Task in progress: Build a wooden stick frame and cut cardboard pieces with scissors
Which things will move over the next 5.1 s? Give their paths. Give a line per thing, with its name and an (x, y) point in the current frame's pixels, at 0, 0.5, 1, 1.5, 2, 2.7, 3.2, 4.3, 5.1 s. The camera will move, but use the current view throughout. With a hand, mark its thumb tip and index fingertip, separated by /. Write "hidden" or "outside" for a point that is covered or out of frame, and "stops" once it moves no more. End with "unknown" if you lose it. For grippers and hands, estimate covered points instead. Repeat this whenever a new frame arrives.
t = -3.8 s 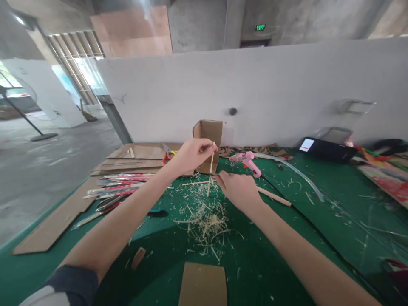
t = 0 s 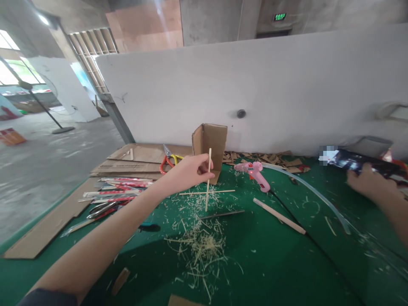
thin wooden stick: (208, 179) (208, 179) (205, 178) (206, 179) (208, 185) (207, 187) (208, 188) (205, 186) (205, 185)
slim metal craft knife: (223, 214) (223, 214) (223, 214) (214, 218) (221, 196) (218, 196) (217, 190) (215, 208) (214, 195)
left hand: (213, 176)/(211, 172) (213, 176)/(212, 173) (210, 164)/(214, 162) (209, 164)/(209, 136) (215, 169)/(216, 153) (215, 165)/(214, 158) (214, 165)/(213, 159) (210, 161)/(210, 156) (209, 163)/(212, 156)

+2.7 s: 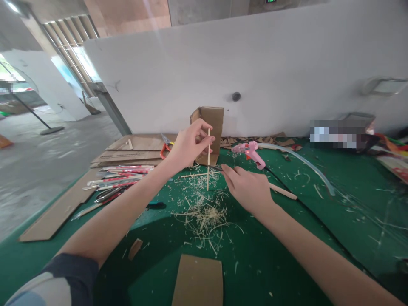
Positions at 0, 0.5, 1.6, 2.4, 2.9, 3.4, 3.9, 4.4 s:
slim metal craft knife: (219, 170) (218, 165) (216, 184) (214, 172) (214, 189) (215, 178) (215, 169) (213, 183)
right hand: (229, 174)/(225, 167) (227, 174)/(223, 167) (231, 185)/(220, 174) (232, 183)/(219, 172) (232, 187)/(219, 176) (228, 184)/(221, 177) (228, 183)/(218, 173) (223, 188)/(217, 181)

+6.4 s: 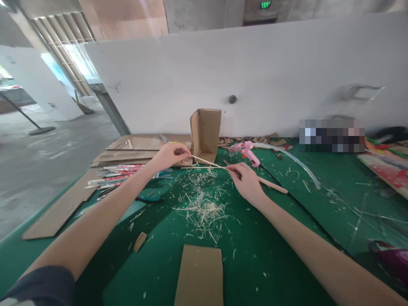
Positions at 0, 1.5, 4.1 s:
thin wooden stick: (209, 162) (204, 173) (212, 178)
folded cardboard box structure: (206, 136) (206, 136) (193, 129)
left hand: (191, 156)/(190, 157) (198, 156)/(194, 145) (184, 132)/(179, 108)
right hand: (232, 170)/(227, 169) (222, 178)/(220, 179) (221, 156)/(218, 156)

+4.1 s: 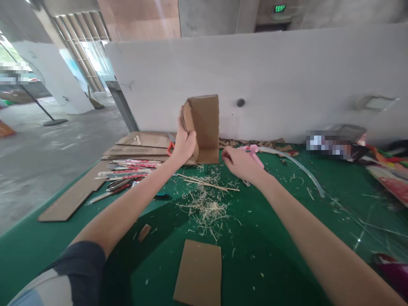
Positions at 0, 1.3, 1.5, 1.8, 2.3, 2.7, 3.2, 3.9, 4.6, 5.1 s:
folded cardboard box structure: (201, 129) (211, 139) stops
small cardboard square: (199, 273) (199, 273) (199, 273) (187, 275) (205, 219) (221, 177) (214, 178) (208, 183) (207, 176) (207, 176)
thin metal poking tool: hidden hidden hidden (225, 165) (225, 165) hidden hidden hidden hidden (215, 172)
left hand: (192, 132)/(189, 108) (178, 153)/(174, 153) (193, 184)/(189, 181) (193, 187)/(187, 186) (199, 177)/(194, 176) (199, 170)/(196, 169) (201, 181)/(204, 179) (196, 184)/(206, 182) (205, 177)/(204, 171) (204, 171)/(201, 175)
right hand: (226, 157)/(223, 157) (223, 176)/(223, 177) (220, 175)/(220, 170) (199, 298)/(198, 247) (210, 215)/(200, 213) (226, 167)/(223, 165) (225, 186)/(217, 180) (227, 166)/(220, 166) (231, 161)/(226, 163) (220, 157)/(217, 166)

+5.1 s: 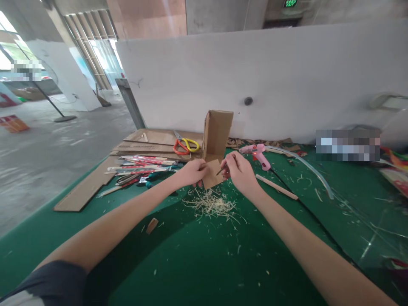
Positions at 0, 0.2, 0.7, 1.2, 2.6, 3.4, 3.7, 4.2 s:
small cardboard square: (212, 173) (212, 174) (212, 176) (213, 177) (213, 177) (217, 183) (207, 161) (211, 157)
thin metal poking tool: (222, 170) (220, 172) (229, 183) (219, 178) (218, 178) (218, 179) (222, 176) (234, 186)
left hand: (210, 169)/(207, 172) (210, 170)/(207, 173) (210, 173)/(201, 173) (212, 172)/(204, 175) (212, 172)/(206, 177) (217, 177)/(212, 181) (204, 158)/(200, 162) (207, 155)/(203, 158)
right hand: (227, 155)/(224, 164) (224, 164)/(221, 171) (235, 185)/(236, 192) (235, 183)/(230, 185) (223, 176)/(223, 186) (230, 190)/(224, 191) (230, 169)/(230, 184) (246, 183)/(248, 188)

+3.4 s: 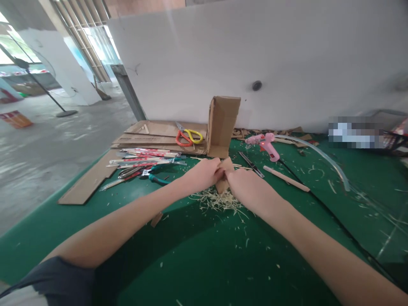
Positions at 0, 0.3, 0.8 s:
small cardboard square: (223, 175) (212, 152) (216, 148)
thin metal poking tool: (224, 171) (229, 167) (242, 177)
left hand: (224, 169)/(218, 172) (209, 149)/(205, 153) (213, 145)/(208, 148)
right hand: (237, 182)/(231, 184) (239, 160)/(239, 175) (256, 175)/(258, 180)

